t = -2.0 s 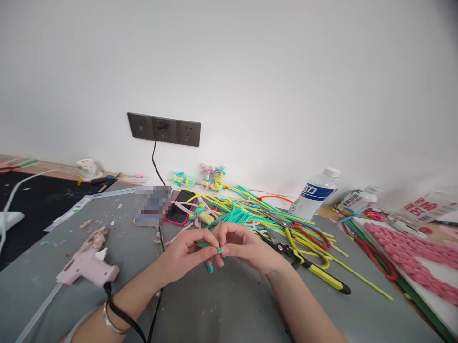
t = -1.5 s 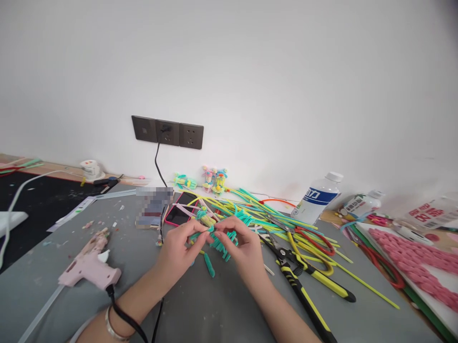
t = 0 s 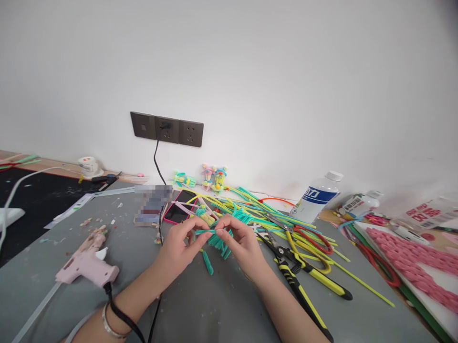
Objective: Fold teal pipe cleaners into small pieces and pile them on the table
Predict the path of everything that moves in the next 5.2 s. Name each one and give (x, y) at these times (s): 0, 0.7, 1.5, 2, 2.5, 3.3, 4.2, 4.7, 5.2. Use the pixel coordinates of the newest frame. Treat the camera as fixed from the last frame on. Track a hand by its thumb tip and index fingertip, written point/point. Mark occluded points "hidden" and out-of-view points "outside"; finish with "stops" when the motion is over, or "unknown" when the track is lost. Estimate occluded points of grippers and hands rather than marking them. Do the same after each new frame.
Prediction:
teal pipe cleaner: hidden hidden (239, 219) (223, 239) (227, 240) (236, 219) (227, 224) (222, 222) (220, 225)
right hand: (217, 228)/(216, 236) (225, 234)/(220, 238) (234, 217)/(231, 220) (220, 238)/(215, 238) (222, 233)/(219, 239) (235, 220)/(225, 228) (219, 229)/(222, 237) (223, 226)/(223, 232) (222, 227)/(221, 234)

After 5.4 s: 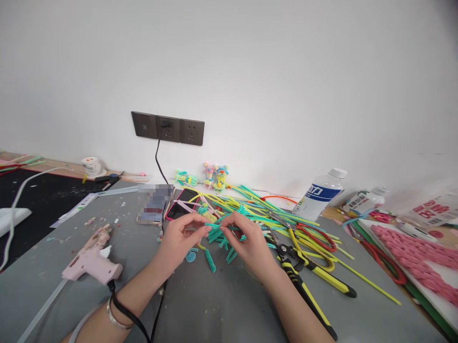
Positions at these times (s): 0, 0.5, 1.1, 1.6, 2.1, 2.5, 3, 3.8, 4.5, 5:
folded teal pipe cleaner: (213, 227) (213, 225) (214, 226) (215, 228) (216, 233) (208, 243) (210, 251) (209, 246) (210, 234) (210, 229)
teal pipe cleaner: (223, 222) (222, 222) (222, 224) (224, 223) (222, 222) (219, 226) (219, 227) (219, 229) (224, 248) (221, 251)
left hand: (209, 227)/(210, 227) (205, 224)/(206, 227) (206, 226)/(205, 229) (208, 228)/(208, 234) (212, 232)/(208, 236) (219, 242)/(214, 246) (217, 232)/(209, 244) (215, 229)/(208, 237) (210, 220)/(205, 230) (209, 220)/(204, 229)
right hand: (223, 226)/(223, 233) (226, 221)/(224, 228) (223, 223)/(224, 231) (222, 226)/(230, 234) (229, 223)/(230, 232) (222, 229)/(218, 234) (219, 231)/(216, 238) (218, 230)/(215, 236) (212, 233)/(211, 233) (210, 236)/(214, 239)

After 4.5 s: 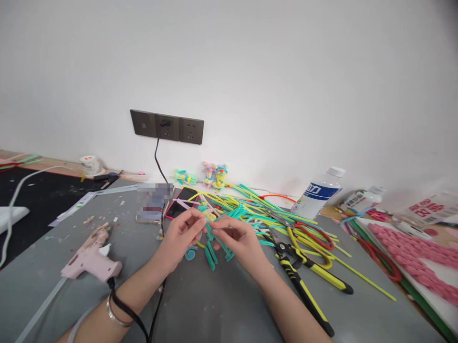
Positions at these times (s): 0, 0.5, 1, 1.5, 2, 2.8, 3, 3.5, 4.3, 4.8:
folded teal pipe cleaner: (210, 232) (209, 227) (214, 228) (216, 228) (217, 234) (216, 267) (214, 266) (211, 256) (208, 248) (210, 238)
teal pipe cleaner: (223, 246) (220, 249) (222, 230) (234, 221) (232, 222) (221, 229) (221, 229) (225, 226) (221, 233) (218, 236)
left hand: (210, 218)/(204, 228) (209, 219)/(203, 228) (211, 227)/(209, 229) (211, 232)/(213, 231) (216, 230)/(215, 236) (223, 249)/(221, 257) (221, 245)/(220, 256) (221, 237)/(214, 245) (215, 228)/(203, 237) (212, 222)/(204, 232)
right hand: (212, 231)/(210, 231) (210, 234)/(214, 237) (218, 224)/(222, 229) (223, 219)/(227, 226) (221, 224)/(221, 230) (214, 236)/(216, 245) (215, 234)/(216, 244) (216, 230)/(220, 235) (217, 232)/(213, 235) (215, 234)/(212, 238)

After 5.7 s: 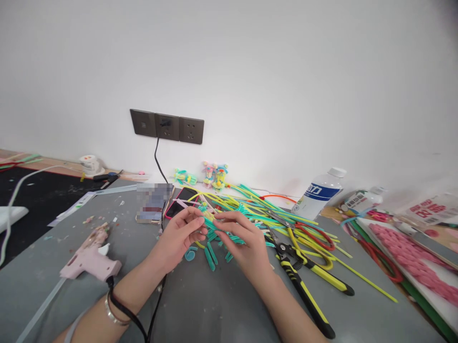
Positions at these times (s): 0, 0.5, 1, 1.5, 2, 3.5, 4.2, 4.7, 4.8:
folded teal pipe cleaner: (209, 225) (209, 225) (213, 229) (213, 257) (213, 257) (211, 267) stops
teal pipe cleaner: (216, 232) (218, 228) (219, 230) (222, 253) (219, 256) (213, 262) stops
folded teal pipe cleaner: (210, 259) (210, 259) (210, 259) (210, 259) (210, 259) (204, 268) stops
left hand: (208, 218)/(201, 219) (211, 229)/(209, 223) (211, 229)/(210, 230) (218, 244)/(220, 251) (216, 240)/(216, 240) (206, 238)/(209, 244) (209, 289)/(204, 259) (207, 280)/(206, 257) (207, 282)/(206, 257)
right hand: (219, 229)/(211, 229) (220, 226)/(218, 228) (218, 229)/(221, 233) (214, 251)/(221, 258) (214, 256)/(222, 257) (216, 254)/(219, 266) (213, 258)/(211, 256) stops

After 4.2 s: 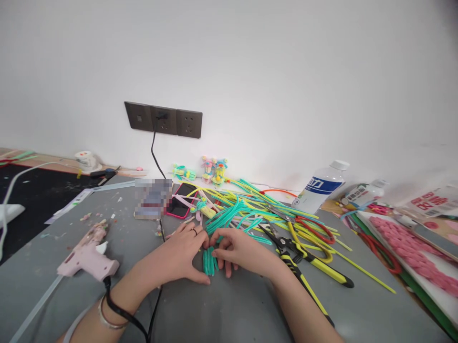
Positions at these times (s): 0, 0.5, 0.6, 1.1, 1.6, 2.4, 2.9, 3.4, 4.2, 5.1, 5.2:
teal pipe cleaner: (213, 260) (215, 260) (215, 261) (216, 260) (216, 267) (217, 264) (217, 264) (217, 264) (215, 270) (217, 227) (217, 226)
left hand: (209, 283)/(204, 254) (208, 275)/(206, 252) (207, 277)/(206, 252) (207, 284)/(206, 251) (211, 282)/(204, 253) (213, 289)/(209, 256) (212, 290)/(206, 259) (213, 284)/(207, 259) (213, 284)/(208, 258) (215, 228)/(211, 238) (215, 229)/(211, 240)
right hand: (213, 254)/(211, 251) (210, 254)/(212, 253) (210, 254)/(212, 253) (214, 245)/(216, 247) (212, 257)/(215, 255) (217, 248)/(218, 249) (215, 253)/(219, 252) (209, 250)/(218, 253) (213, 265)/(221, 265) (218, 226)/(225, 233) (221, 223)/(226, 232)

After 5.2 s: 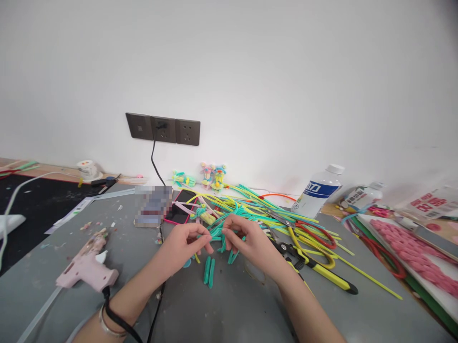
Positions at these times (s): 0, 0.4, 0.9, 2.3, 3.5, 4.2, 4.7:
left hand: (215, 236)/(211, 247) (212, 235)/(210, 244) (211, 228)/(201, 240) (205, 241)/(201, 251) (212, 231)/(206, 242) (211, 234)/(204, 243) (213, 227)/(206, 241)
right hand: (220, 230)/(226, 239) (219, 231)/(219, 233) (231, 221)/(230, 228) (207, 239)/(218, 249) (212, 231)/(216, 241) (209, 235)/(212, 243) (212, 236)/(210, 235)

